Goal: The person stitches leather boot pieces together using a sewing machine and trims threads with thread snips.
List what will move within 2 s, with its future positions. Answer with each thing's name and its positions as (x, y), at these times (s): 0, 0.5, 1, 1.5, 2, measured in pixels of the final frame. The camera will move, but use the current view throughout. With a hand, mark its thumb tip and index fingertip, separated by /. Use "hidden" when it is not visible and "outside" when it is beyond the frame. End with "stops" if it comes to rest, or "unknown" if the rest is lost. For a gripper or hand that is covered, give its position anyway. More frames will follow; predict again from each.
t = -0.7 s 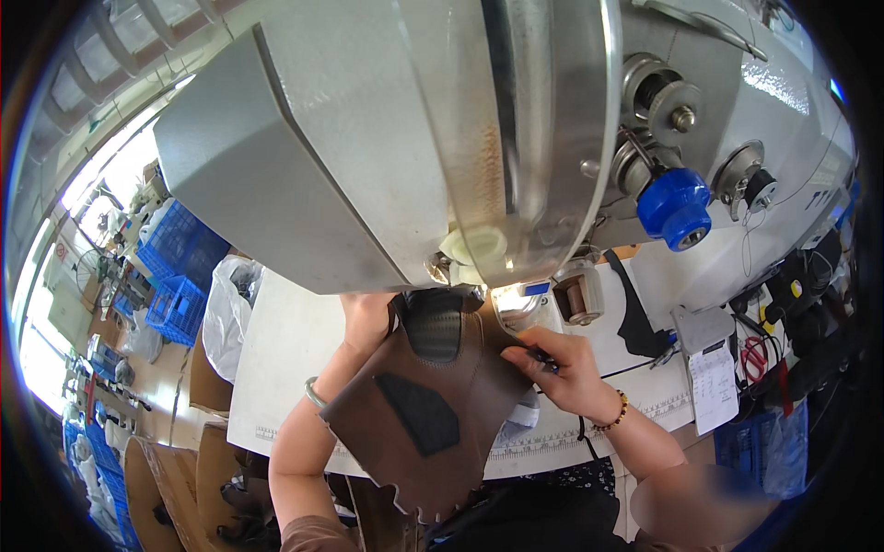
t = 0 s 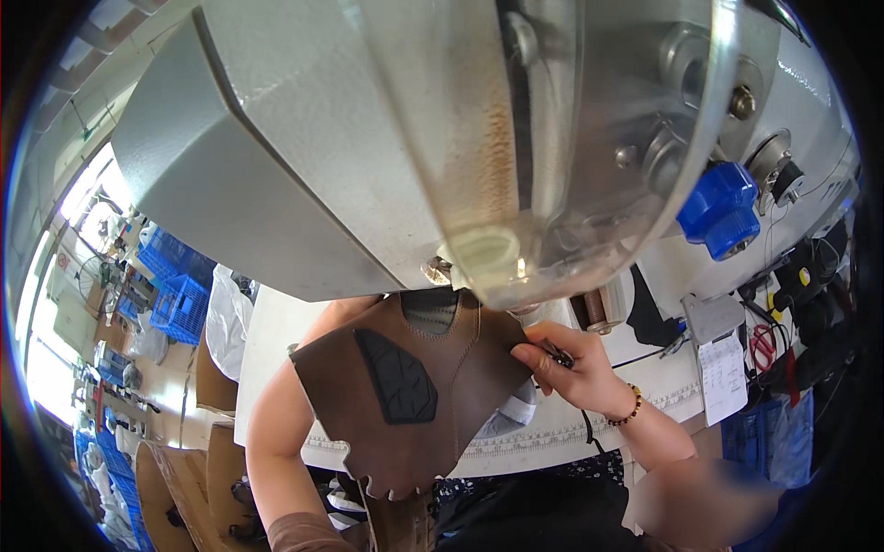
brown leather boot piece: (414, 384) (382, 384) (379, 348) (390, 332) (389, 329)
thread snips: (557, 353) (531, 359) (519, 354) (596, 314) (555, 330)
left hand: (377, 206)/(366, 187) (307, 185)/(292, 169) (267, 289)/(247, 274) (402, 349)/(394, 341) (388, 337)/(377, 331)
right hand: (520, 358)/(522, 356) (491, 364)/(496, 361) (484, 352)/(485, 342) (559, 301)/(537, 312) (566, 256)/(544, 265)

